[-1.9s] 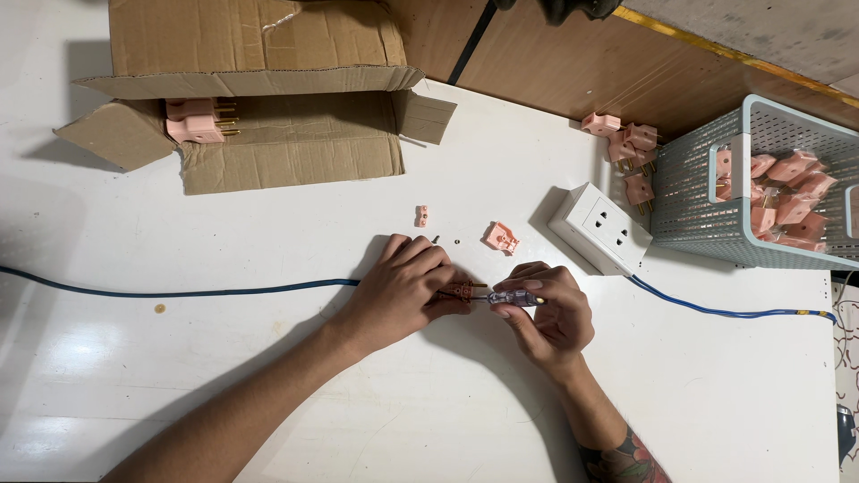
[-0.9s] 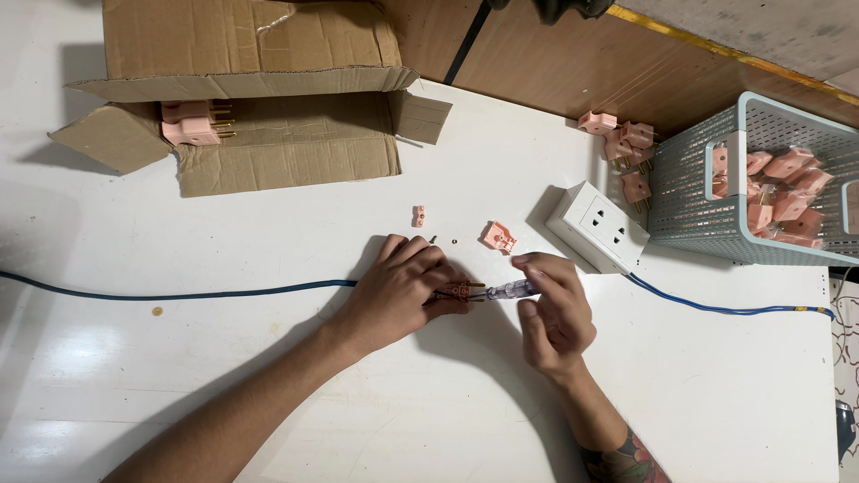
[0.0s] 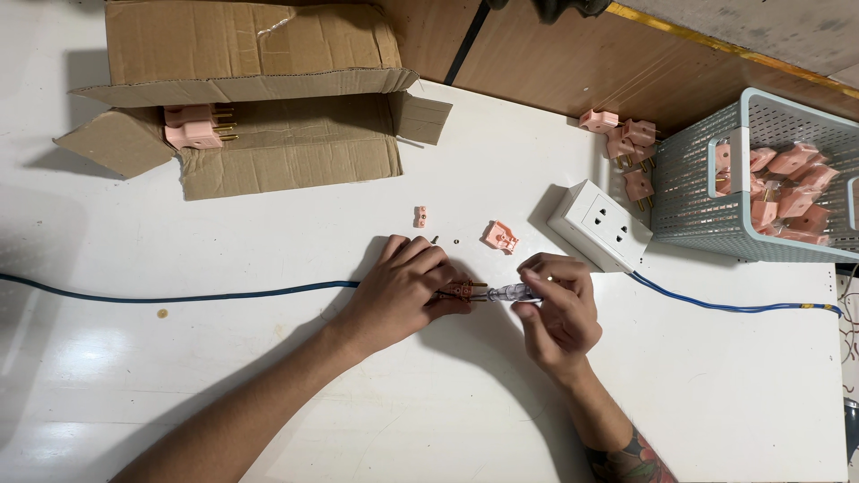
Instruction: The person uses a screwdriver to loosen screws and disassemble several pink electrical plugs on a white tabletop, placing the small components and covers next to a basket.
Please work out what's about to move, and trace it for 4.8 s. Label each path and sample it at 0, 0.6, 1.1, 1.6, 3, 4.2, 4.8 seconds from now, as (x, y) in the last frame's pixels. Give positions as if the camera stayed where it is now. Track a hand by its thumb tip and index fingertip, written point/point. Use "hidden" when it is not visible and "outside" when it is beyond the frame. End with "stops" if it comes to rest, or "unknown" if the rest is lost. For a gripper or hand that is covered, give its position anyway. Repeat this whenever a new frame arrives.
clear-handled screwdriver: (503, 294) (505, 292) (505, 294) (506, 294) (536, 223) stops
dark blue cable: (184, 298) (190, 300) (192, 298) (193, 299) (210, 301) stops
left hand: (473, 311)/(451, 285) (472, 311)/(452, 284) (474, 310)/(456, 284) (474, 311)/(458, 283) (454, 298)/(444, 276) (432, 286)/(415, 294) (428, 283)/(411, 295)
right hand: (526, 304)/(529, 271) (528, 302)/(527, 272) (529, 305)/(520, 285) (529, 305)/(525, 283) (548, 250)/(566, 227) (463, 305)/(474, 279) (468, 305)/(477, 275)

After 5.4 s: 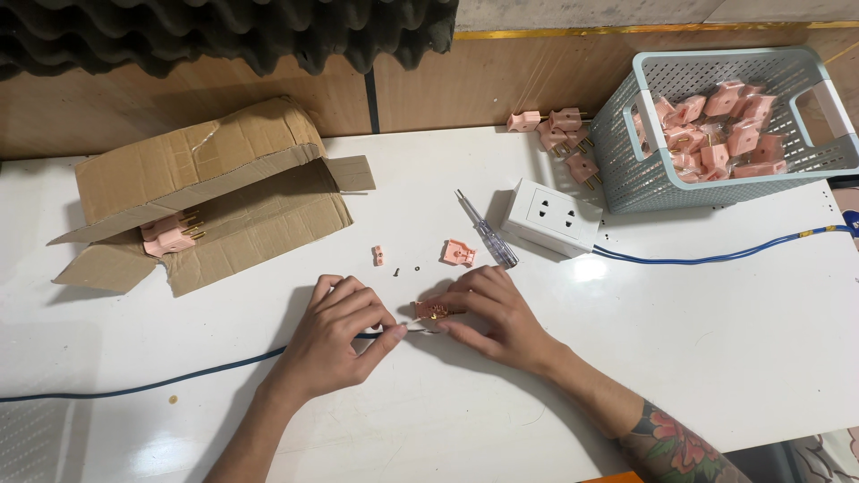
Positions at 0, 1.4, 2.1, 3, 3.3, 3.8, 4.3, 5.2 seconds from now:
left hand: (403, 327)/(387, 337) (420, 337)/(407, 336) (430, 325)/(428, 327) (431, 322)/(428, 318) (426, 324)/(423, 324) (430, 323)/(423, 326) (429, 322)/(421, 328) (434, 322)/(427, 315)
right hand: (441, 324)/(430, 302) (446, 331)/(444, 320) (443, 327)/(445, 318) stops

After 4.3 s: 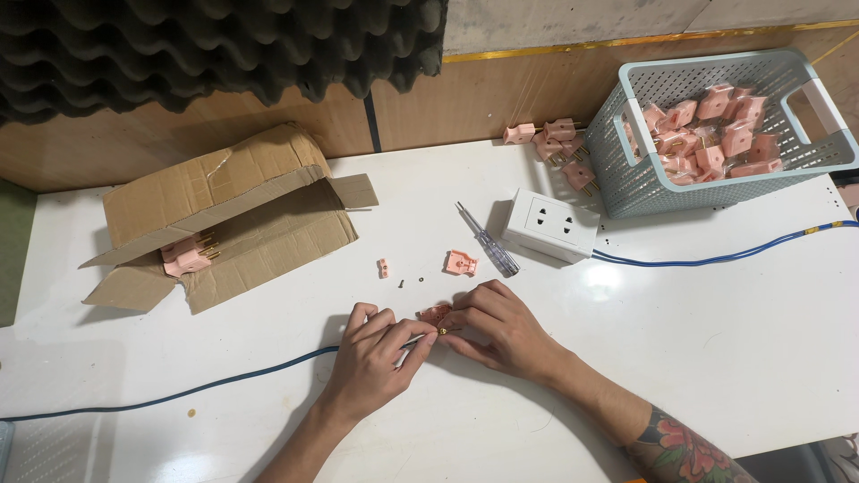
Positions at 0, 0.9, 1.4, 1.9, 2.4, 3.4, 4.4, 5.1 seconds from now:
right hand: (444, 336)/(447, 323) (446, 331)/(445, 321) (444, 328)/(441, 319) (441, 330)/(435, 316) (444, 323)/(445, 316) (438, 326)/(434, 310) (438, 328)/(437, 313) (446, 330)/(440, 326)

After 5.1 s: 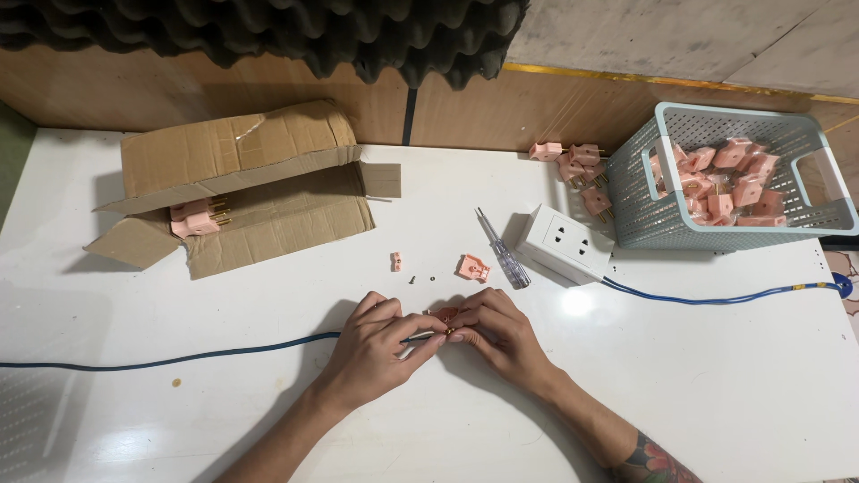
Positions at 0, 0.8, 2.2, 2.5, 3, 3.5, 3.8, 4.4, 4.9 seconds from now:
dark blue cable: (197, 357) (208, 353) (211, 348) (210, 349) (211, 349) (213, 353) stops
small brass terminal: (450, 330) hidden (464, 288) stops
left hand: (443, 333)/(441, 328) (416, 318)/(411, 333) (431, 328)/(424, 335) (431, 328)/(423, 336) (430, 323)/(417, 332) (434, 323)/(423, 334) (434, 322)/(422, 334) (431, 317)/(420, 328) (425, 313)/(415, 326)
right hand: (456, 332)/(450, 328) (472, 299)/(472, 289) (469, 327)/(481, 331) (461, 336)/(477, 310) (468, 324)/(474, 318) (438, 334)/(442, 325) (442, 331)/(442, 325) (449, 332)/(450, 330) (460, 331)/(458, 329)

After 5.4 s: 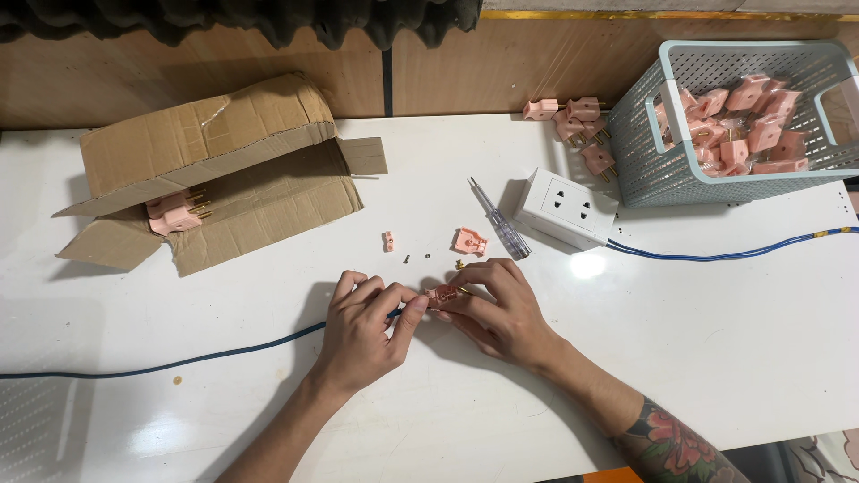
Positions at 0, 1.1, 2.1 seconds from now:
left hand: (424, 299)/(415, 311) (411, 288)/(398, 293) (343, 208)/(348, 195)
right hand: (442, 311)/(444, 304) (470, 308)/(470, 296) (469, 299)/(468, 290)

